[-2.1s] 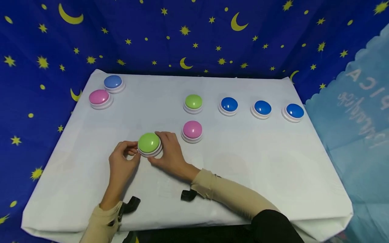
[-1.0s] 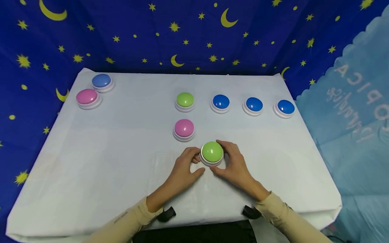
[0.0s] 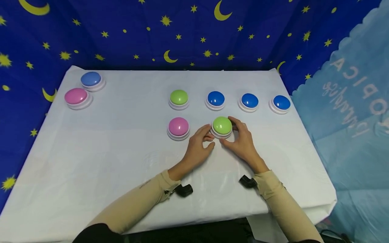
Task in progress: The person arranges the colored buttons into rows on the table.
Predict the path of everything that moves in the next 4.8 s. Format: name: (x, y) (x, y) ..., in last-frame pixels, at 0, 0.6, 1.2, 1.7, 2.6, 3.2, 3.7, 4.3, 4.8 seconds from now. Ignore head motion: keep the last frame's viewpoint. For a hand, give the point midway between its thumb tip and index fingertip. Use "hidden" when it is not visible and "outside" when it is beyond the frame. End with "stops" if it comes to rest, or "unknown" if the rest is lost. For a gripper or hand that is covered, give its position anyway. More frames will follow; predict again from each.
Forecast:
pink button with white base: (77, 98) (77, 98) (77, 98) (77, 98) (77, 98) (77, 98) (75, 98) (86, 109) (108, 134)
left hand: (211, 134) (211, 135) (208, 137) (182, 151) (84, 119) (58, 101) (61, 102) (69, 114) (90, 139)
right hand: (224, 129) (224, 129) (224, 126) (184, 150) (108, 132) (94, 106) (79, 102) (88, 114) (107, 138)

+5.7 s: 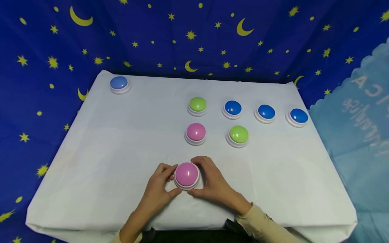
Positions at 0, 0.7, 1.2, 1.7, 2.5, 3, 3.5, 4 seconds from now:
pink button with white base: (187, 175) (240, 170) (269, 153) (276, 139) stops
left hand: (178, 177) (230, 172) (260, 169) (268, 157) (265, 158) (265, 163) (238, 176) (183, 170)
right hand: (189, 176) (239, 172) (269, 156) (276, 142) (275, 139) (276, 139) (274, 154) (200, 166)

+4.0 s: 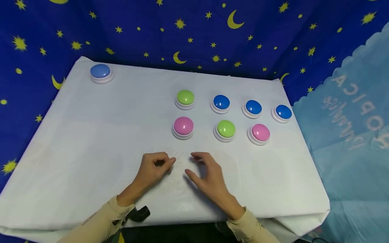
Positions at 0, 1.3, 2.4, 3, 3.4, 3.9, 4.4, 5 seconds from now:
light blue button with white base: (101, 73) (101, 73) (101, 76) (107, 91) (114, 113) (129, 139) (158, 163) (200, 175)
left hand: (171, 166) (100, 91) (94, 78) (105, 94) (112, 115) (126, 143) (154, 164) (198, 177)
right hand: (188, 162) (117, 94) (110, 79) (112, 96) (122, 117) (139, 147) (166, 162) (199, 175)

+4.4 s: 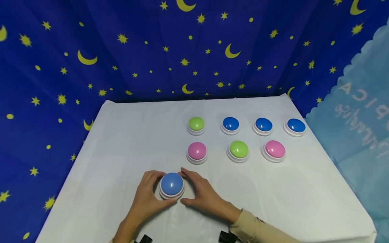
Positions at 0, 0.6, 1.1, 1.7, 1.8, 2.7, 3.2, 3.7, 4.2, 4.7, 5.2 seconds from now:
light blue button with white base: (172, 185) (213, 195) (242, 192) (275, 177) (279, 177) (305, 153) (305, 146) (304, 145) (303, 145) (299, 145) (299, 145)
left hand: (169, 187) (211, 197) (242, 194) (271, 175) (275, 175) (286, 176) (286, 175) (284, 175) (279, 177) stops
right hand: (180, 184) (213, 195) (239, 194) (273, 179) (276, 179) (303, 155) (303, 148) (302, 148) (304, 138) (295, 126) (295, 124)

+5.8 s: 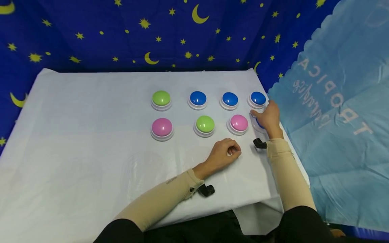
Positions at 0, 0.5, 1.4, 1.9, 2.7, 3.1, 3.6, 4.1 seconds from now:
light blue button with white base: (258, 122) (263, 121) (267, 121) stops
left hand: (238, 152) (234, 153) (234, 153) (232, 154) (177, 157) (146, 132) (149, 101) (150, 103)
right hand: (260, 105) (261, 118) (265, 118) (267, 115) (211, 116) (184, 112) (167, 100) (167, 101)

